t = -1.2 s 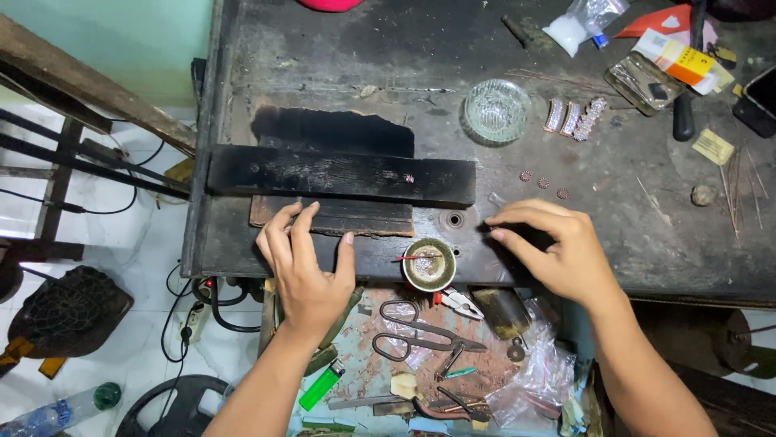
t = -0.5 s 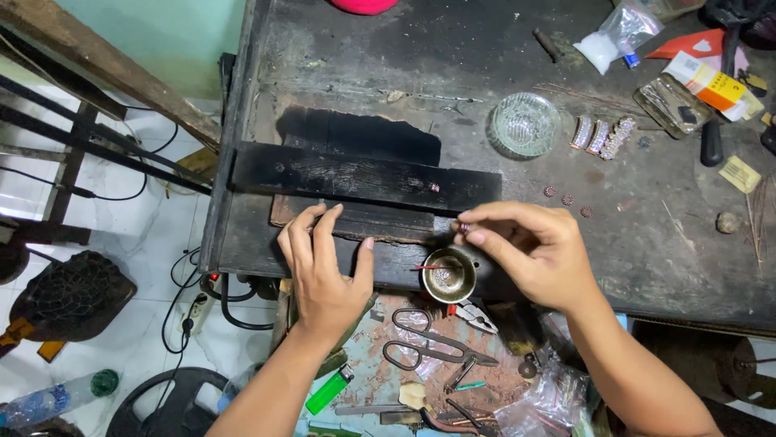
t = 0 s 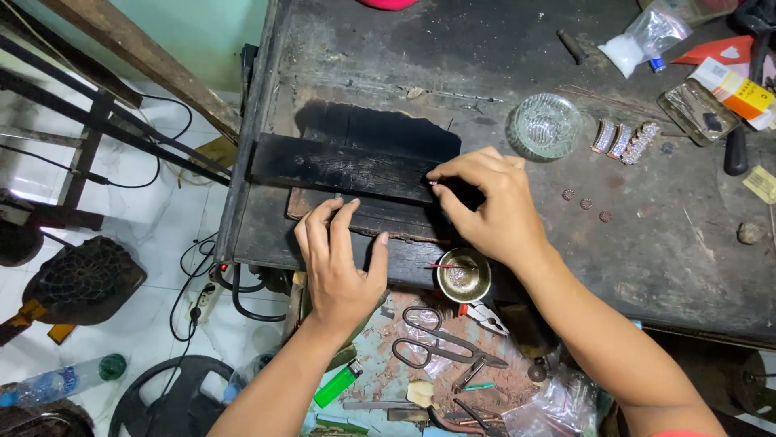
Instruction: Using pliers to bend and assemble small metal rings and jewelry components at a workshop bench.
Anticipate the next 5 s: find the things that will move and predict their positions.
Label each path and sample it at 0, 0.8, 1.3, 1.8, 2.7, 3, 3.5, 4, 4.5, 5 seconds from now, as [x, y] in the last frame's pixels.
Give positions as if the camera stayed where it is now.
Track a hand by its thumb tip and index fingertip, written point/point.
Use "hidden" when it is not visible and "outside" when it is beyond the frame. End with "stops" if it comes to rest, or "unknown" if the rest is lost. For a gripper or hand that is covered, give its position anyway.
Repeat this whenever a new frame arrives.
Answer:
small pinkish metal jewelry setting: hidden hidden hidden hidden [548, 261] [545, 260] [505, 213] [473, 194] stops
right hand: [437, 189]/[431, 178] [438, 192]/[430, 181] [438, 194]/[430, 172] [437, 192]/[427, 183] [563, 268]/[560, 247] [554, 265]/[545, 251] [506, 217]/[503, 207] [477, 197]/[473, 185] [482, 204]/[476, 185] [477, 204]/[474, 176]

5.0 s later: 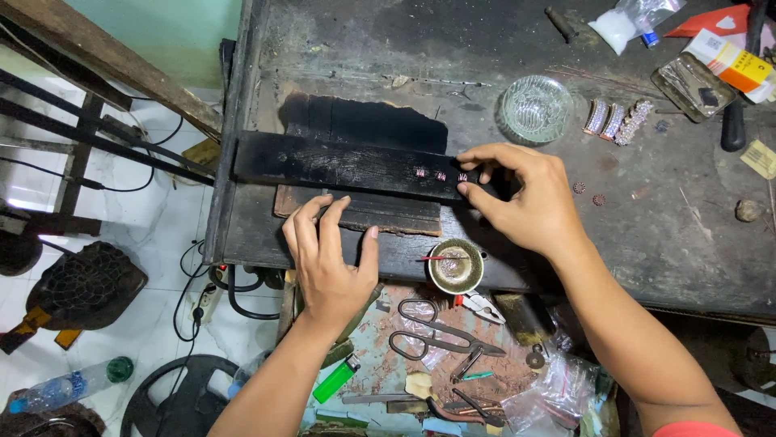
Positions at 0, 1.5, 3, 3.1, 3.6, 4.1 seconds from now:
flat steel tweezers: [377, 397] [377, 397] [377, 397] [377, 397] [404, 389] [437, 380]
left hand: [370, 227]/[348, 200] [371, 227]/[351, 202] [443, 335]/[443, 327] [434, 357]/[438, 349] [374, 383]/[379, 400] [425, 392]/[426, 384]
right hand: [467, 188]/[463, 160] [472, 188]/[469, 148] [540, 275]/[543, 276] [540, 279]/[543, 279] [564, 283]/[564, 283] [543, 288]/[551, 279]

